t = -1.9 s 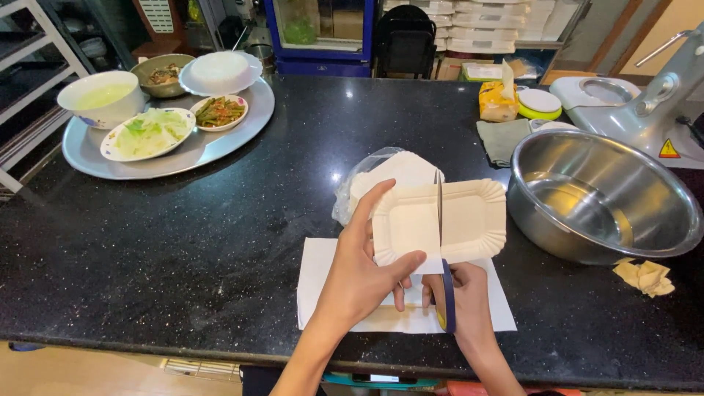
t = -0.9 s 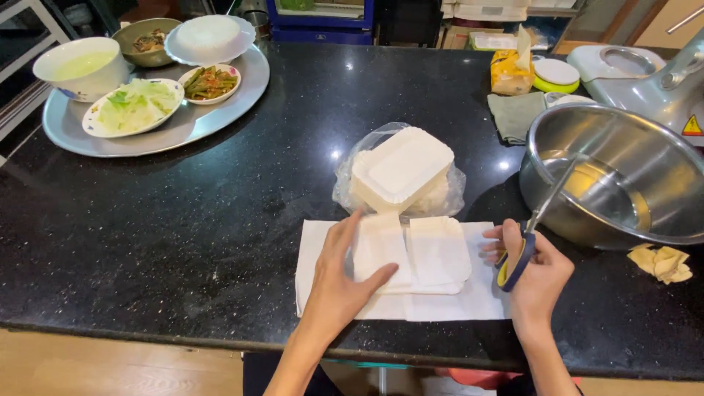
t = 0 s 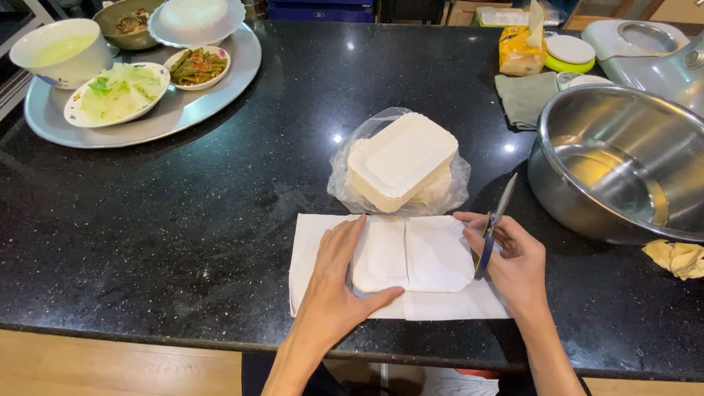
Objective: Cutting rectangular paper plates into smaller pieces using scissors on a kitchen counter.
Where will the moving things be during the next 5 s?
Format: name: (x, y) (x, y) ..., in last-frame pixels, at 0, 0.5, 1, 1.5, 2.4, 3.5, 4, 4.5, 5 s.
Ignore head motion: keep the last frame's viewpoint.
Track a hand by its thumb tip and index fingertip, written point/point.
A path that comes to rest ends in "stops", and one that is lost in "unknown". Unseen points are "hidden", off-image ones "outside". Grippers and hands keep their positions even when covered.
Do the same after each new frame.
blue and yellow scissors: (492, 225) (498, 223) (505, 220) (489, 224) stops
left half of a white paper plate: (381, 253) (382, 253) (381, 252) (381, 255) (386, 257) (381, 248) (385, 270) stops
right half of a white paper plate: (439, 252) (442, 250) (436, 255) (437, 256) (450, 269) stops
left hand: (398, 290)/(364, 218) (400, 291)/(366, 218) (398, 293)/(365, 217) (399, 292)/(365, 217) (415, 297)/(380, 225) (427, 291)/(419, 255) (409, 183)/(370, 136) (406, 184)/(376, 137) (402, 176)/(375, 129)
right hand: (465, 233)/(467, 230) (471, 229)/(472, 228) (483, 223)/(478, 231) (471, 229)/(469, 236) (468, 232)/(466, 232) stops

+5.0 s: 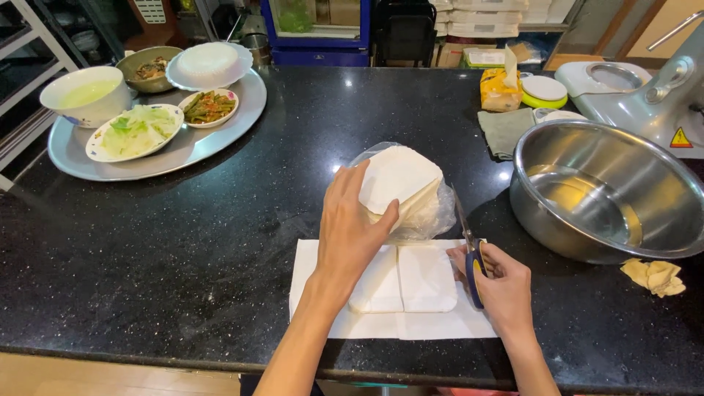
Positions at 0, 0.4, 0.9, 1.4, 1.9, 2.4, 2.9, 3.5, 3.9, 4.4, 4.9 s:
blue and yellow scissors: (471, 244) (505, 238) (505, 247) (447, 257) (415, 264) (420, 258) (418, 260) stops
white rectangular paper plate: (397, 179) (400, 195) (412, 228) (391, 137) (413, 136) (419, 182) (418, 190) (419, 192) stops
left hand: (393, 203)/(367, 162) (389, 233)/(355, 174) (370, 251)/(345, 195) (377, 165)/(357, 137) (399, 162)/(380, 137) (403, 200)/(389, 175) (403, 206)/(393, 182) (403, 207)/(388, 180) (406, 207)/(390, 179) (406, 210)/(389, 180) (405, 214)/(388, 184)
right hand: (452, 254)/(454, 252) (482, 236)/(471, 248) (468, 248)/(465, 258) (421, 264)/(415, 270) (397, 270)/(384, 268) (400, 264)/(391, 264) (399, 266)/(390, 267) (401, 266)/(396, 278) (402, 265)/(403, 290) (402, 266)/(404, 294) (401, 268)/(408, 299)

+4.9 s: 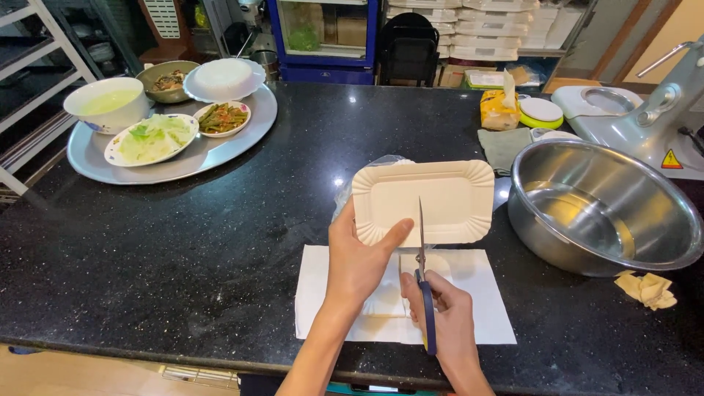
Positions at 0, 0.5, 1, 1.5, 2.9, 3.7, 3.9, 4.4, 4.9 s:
blue and yellow scissors: (422, 271) (426, 270) (431, 268) (424, 272) (418, 295) (574, 256) (542, 245) (493, 256) (475, 262)
white rectangular paper plate: (424, 204) (428, 214) (432, 227) (422, 232) (383, 258) (414, 310) (420, 313) (398, 321) (393, 322)
right half of a white paper plate: hidden hidden hidden hidden (445, 249) (419, 253) stops
left hand: (408, 220)/(393, 193) (412, 229)/(398, 204) (417, 244)/(405, 221) (409, 249)/(396, 225) (401, 277)/(387, 251) (422, 306)/(419, 284) (429, 315)/(430, 308) (409, 323)/(414, 300) (405, 327)/(404, 333)
right hand: (403, 273)/(410, 304) (405, 274)/(403, 296) (410, 268)/(414, 292) (404, 275)/(410, 302) (400, 304)/(400, 319) (514, 273)/(497, 283) (482, 282)/(488, 314) (452, 282)/(463, 302) (447, 280)/(455, 298)

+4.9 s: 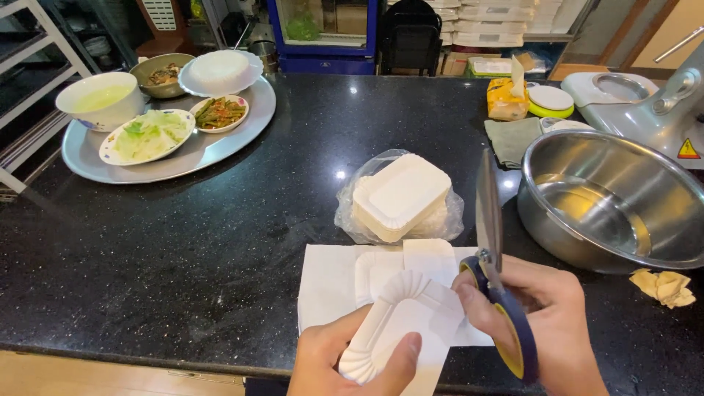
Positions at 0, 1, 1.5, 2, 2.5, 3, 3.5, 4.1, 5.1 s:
blue and yellow scissors: (489, 267) (480, 279) (480, 280) (489, 276) (490, 277) (490, 274) (492, 276) (533, 262) (512, 262)
left hand: (416, 339)/(415, 345) (413, 341)/(410, 352) (414, 342)/(415, 352) (415, 344)/(416, 349) (415, 343)/(411, 353) (414, 342)/(408, 356) (413, 344)/(411, 353) (415, 343)/(403, 356) (400, 310)/(401, 300)
right hand: (460, 287)/(468, 306) (456, 299)/(466, 313) (456, 299)/(465, 314) (458, 300)/(470, 318) (459, 301)/(469, 313) (457, 301)/(468, 310) (459, 298)/(468, 311) (489, 296)/(468, 305) (507, 278)/(508, 276)

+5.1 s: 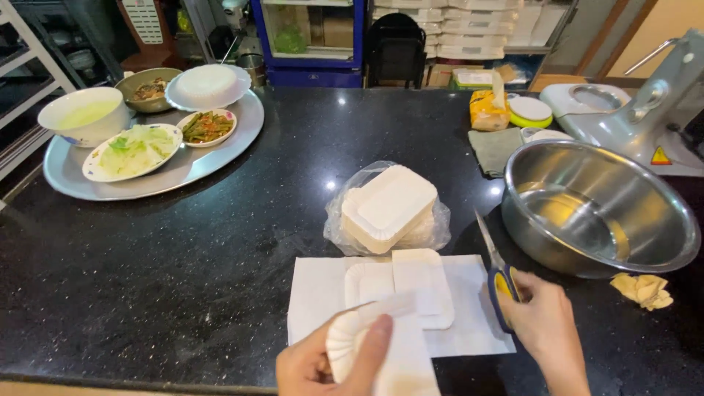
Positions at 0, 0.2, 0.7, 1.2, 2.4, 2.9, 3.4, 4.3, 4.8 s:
blue and yellow scissors: (497, 271) (496, 284) (505, 312) stops
white rectangular paper plate: (387, 348) (380, 311) (455, 282) (473, 307) (486, 306) (493, 308) (495, 309) (493, 316) (486, 317)
left hand: (388, 322)/(389, 312) (370, 280)/(374, 298) (452, 253)/(454, 259) (503, 278)/(512, 275) (506, 269)/(516, 264) (514, 270)/(522, 263) (517, 272)/(528, 259) (509, 278)/(524, 262) (499, 288)/(503, 274)
right hand: (494, 286)/(495, 284) (489, 305)/(513, 292) (529, 264)/(509, 252) (513, 262)/(514, 261) (501, 250)/(508, 250) (505, 251)/(511, 246) (510, 251)/(515, 248) (515, 244)/(514, 230) (527, 264)/(529, 247)

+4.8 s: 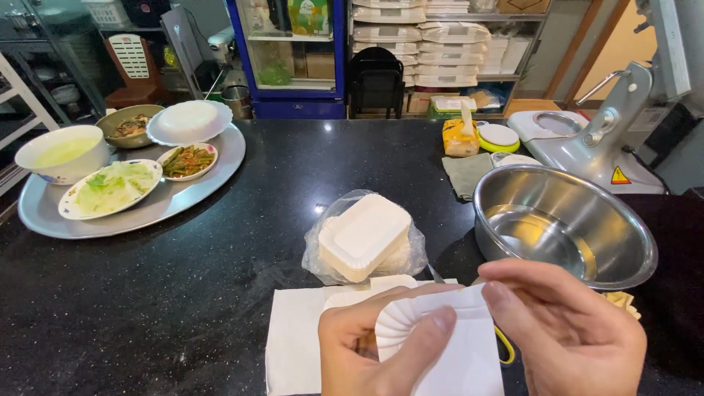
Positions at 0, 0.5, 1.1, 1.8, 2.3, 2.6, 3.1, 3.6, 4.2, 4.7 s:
white rectangular paper plate: (445, 343) (397, 350) (350, 329) (349, 322) (348, 322) (350, 325) (354, 332) stops
right half of a white paper plate: (394, 283) (396, 300) (398, 311) (403, 320) stops
left hand: (451, 315)/(458, 300) (421, 302)/(419, 293) (355, 289)/(358, 285) (347, 329)/(333, 287) (380, 357)/(341, 287) (380, 360)/(342, 288) (374, 361)/(341, 288) (373, 361)/(341, 288) (373, 267)/(329, 226) (374, 265)/(327, 225)
right hand: (484, 288)/(485, 273) (434, 300)/(433, 287) (410, 288)/(409, 276) (415, 299)/(416, 287) (408, 299)/(415, 284) (373, 275)/(370, 251) (368, 264)/(366, 261) (368, 262)/(365, 262) (396, 218)/(408, 208) (397, 217)/(408, 206)

